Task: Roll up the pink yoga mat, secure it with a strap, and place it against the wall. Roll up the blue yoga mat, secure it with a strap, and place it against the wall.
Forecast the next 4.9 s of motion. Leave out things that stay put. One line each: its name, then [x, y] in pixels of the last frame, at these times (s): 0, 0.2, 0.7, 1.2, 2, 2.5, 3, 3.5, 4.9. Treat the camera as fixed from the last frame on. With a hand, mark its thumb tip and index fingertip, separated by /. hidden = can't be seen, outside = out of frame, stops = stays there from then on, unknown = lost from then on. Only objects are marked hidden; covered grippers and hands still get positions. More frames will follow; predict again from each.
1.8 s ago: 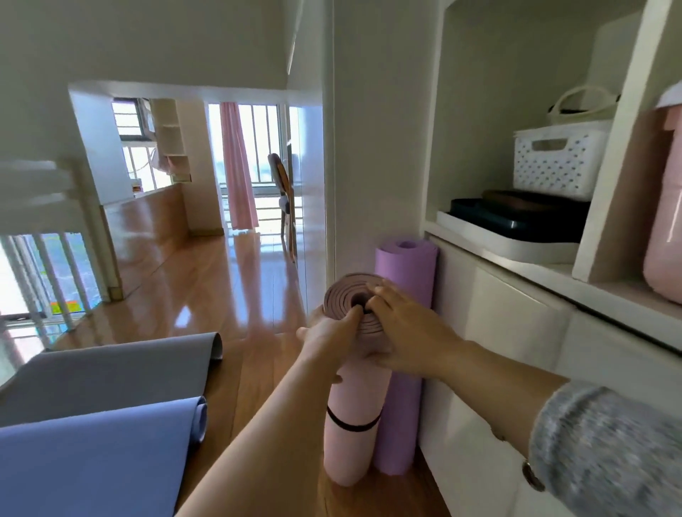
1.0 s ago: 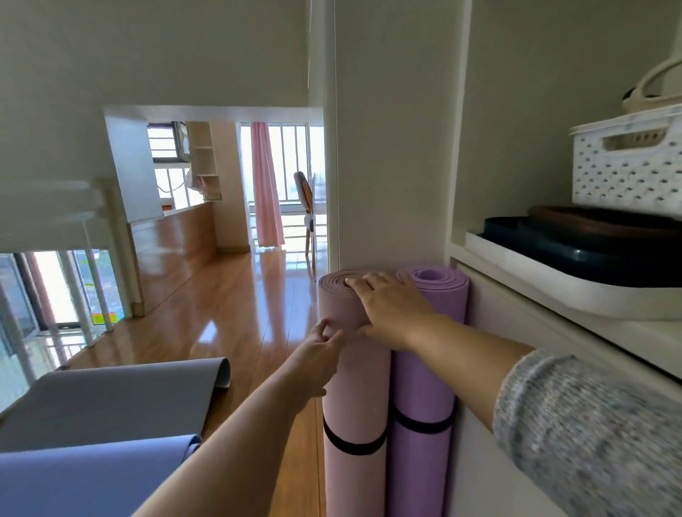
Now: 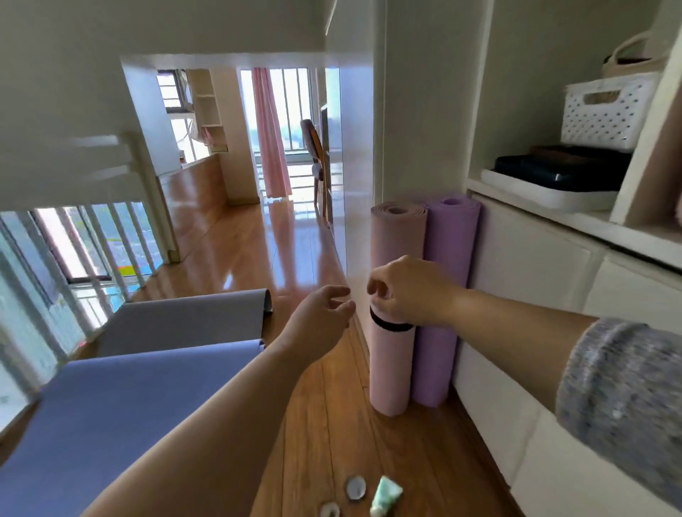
blue yoga mat: [117, 421] [117, 421] [117, 421] [117, 421] [117, 421] [117, 421] outside outside outside
left hand: [355, 303]/[350, 290] [333, 359]/[339, 347] [276, 513]/[287, 490] outside unknown
right hand: [368, 291]/[365, 288] [346, 362]/[344, 360] outside/[329, 508] outside unknown

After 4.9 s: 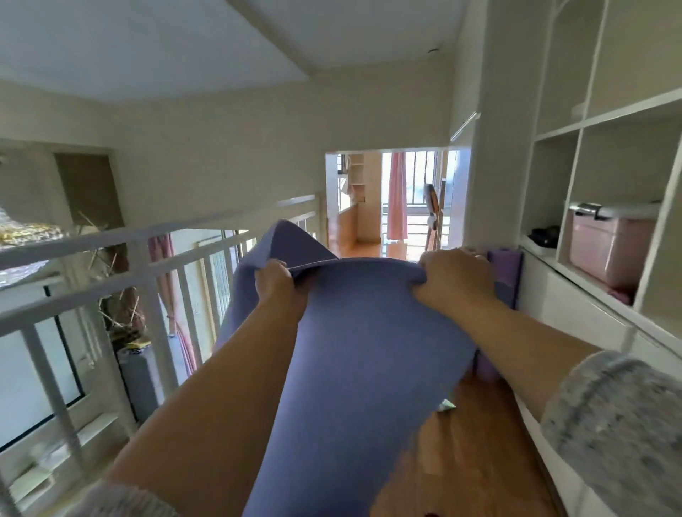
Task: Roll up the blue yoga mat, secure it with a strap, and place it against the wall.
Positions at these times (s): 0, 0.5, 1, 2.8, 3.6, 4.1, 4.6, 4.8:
blue yoga mat: [357, 352] [321, 351] [334, 314] [333, 411] [289, 325] [252, 439] [251, 435] [260, 423]
right hand: [417, 277]/[421, 273] [385, 322]/[400, 318] [393, 219]/[386, 225] [335, 391]/[337, 382] [342, 272]/[328, 265] [272, 399]/[258, 387] [261, 413]/[258, 362] [291, 391]/[272, 325]

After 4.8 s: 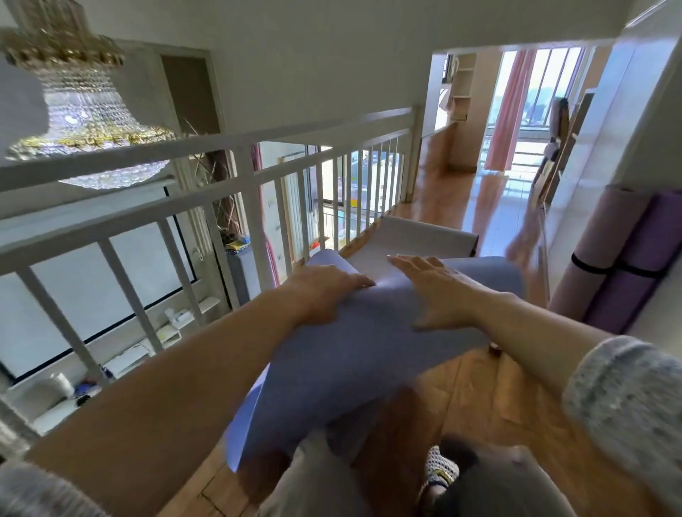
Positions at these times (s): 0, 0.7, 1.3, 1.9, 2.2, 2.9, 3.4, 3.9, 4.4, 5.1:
blue yoga mat: [357, 341] [313, 372] [356, 419] [366, 450] [370, 465] [370, 490] [374, 506] [364, 458] [361, 447] [364, 458]
left hand: [343, 296]/[379, 272] [276, 382]/[296, 311] [331, 463]/[327, 434] [317, 465]/[325, 449] outside/[329, 510] outside outside outside outside/[350, 510] [350, 508]/[333, 510]
right hand: [405, 324]/[389, 250] [363, 363]/[370, 354] [393, 467]/[421, 417] outside/[415, 504] outside/[423, 480] outside outside [423, 511]/[449, 509] [414, 496]/[450, 468] [434, 494]/[445, 487]

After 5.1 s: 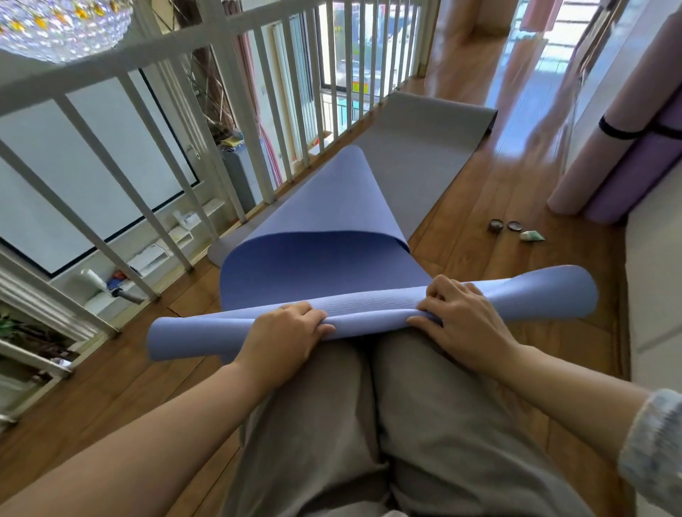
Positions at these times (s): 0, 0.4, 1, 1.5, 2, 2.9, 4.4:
blue yoga mat: [346, 288] [341, 278] [347, 282] [351, 259] [354, 303] [349, 297] [344, 283]
left hand: [331, 321]/[318, 328] [317, 288]/[316, 290] [332, 298]/[315, 299] [326, 283]/[310, 265] [332, 344]/[313, 330] [322, 327]/[307, 336] [345, 329]/[321, 297]
right hand: [409, 312]/[422, 311] [396, 273]/[412, 278] [408, 298]/[420, 287] [401, 280]/[418, 263] [426, 336]/[438, 326] [392, 301]/[416, 315] [380, 298]/[388, 292]

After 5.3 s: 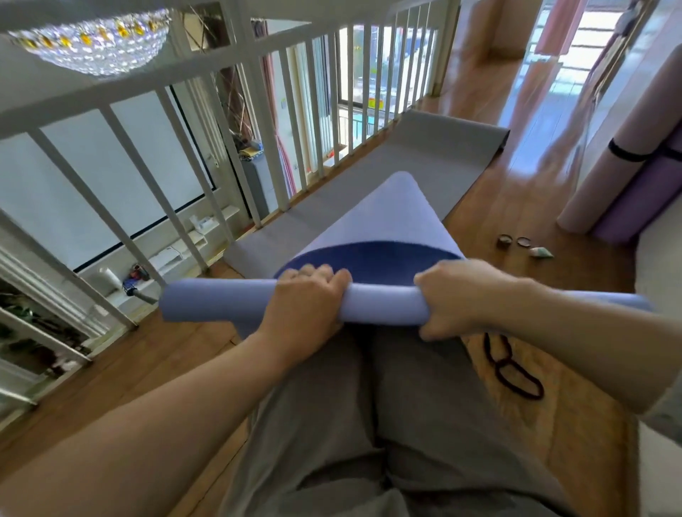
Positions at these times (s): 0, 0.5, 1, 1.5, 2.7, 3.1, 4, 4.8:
blue yoga mat: [378, 282] [397, 320] [393, 310] [391, 300] [391, 302] [386, 302] [378, 272] [387, 322]
left hand: [341, 313]/[342, 288] [359, 365]/[364, 339] [373, 354]/[371, 320] [378, 342]/[381, 309] [352, 356]/[358, 321] [355, 346]/[362, 303] [353, 298]/[363, 259] [361, 393]/[378, 343]
right hand: [415, 327]/[424, 303] [414, 388]/[419, 346] [398, 367]/[404, 333] [398, 353]/[398, 326] [407, 373]/[393, 326] [396, 353]/[381, 314] [380, 291]/[374, 266] [411, 397]/[396, 346]

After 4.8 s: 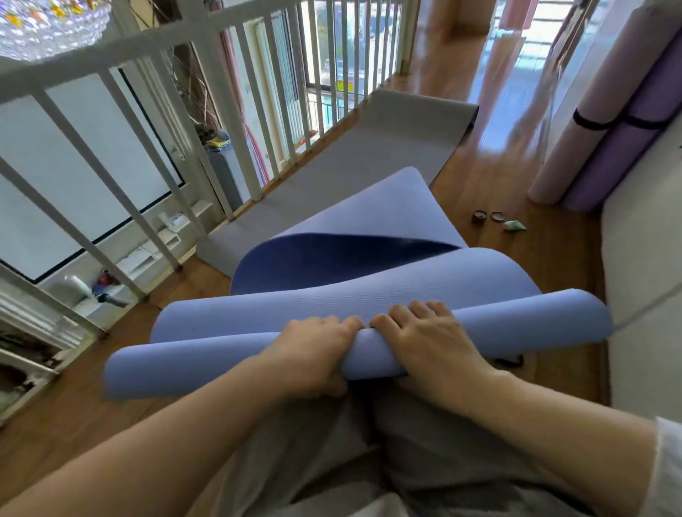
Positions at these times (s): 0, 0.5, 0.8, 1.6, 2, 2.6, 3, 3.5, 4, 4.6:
blue yoga mat: [368, 304] [359, 291] [362, 283] [356, 258] [360, 311] [358, 299] [355, 293] [349, 286] [355, 270] [354, 304]
left hand: [346, 379]/[359, 326] [345, 345]/[344, 293] [343, 321]/[348, 276] [340, 283]/[349, 233] [327, 388]/[341, 334] [346, 353]/[354, 293] [342, 338]/[344, 280] [341, 326]/[343, 275] [339, 286]/[345, 223] [347, 366]/[351, 303]
right hand: [396, 377]/[378, 328] [380, 350]/[363, 296] [372, 331]/[364, 292] [369, 292]/[360, 258] [376, 387]/[366, 338] [372, 358]/[360, 311] [364, 337]/[354, 295] [361, 313]/[350, 275] [363, 301]/[351, 248] [388, 373]/[368, 309]

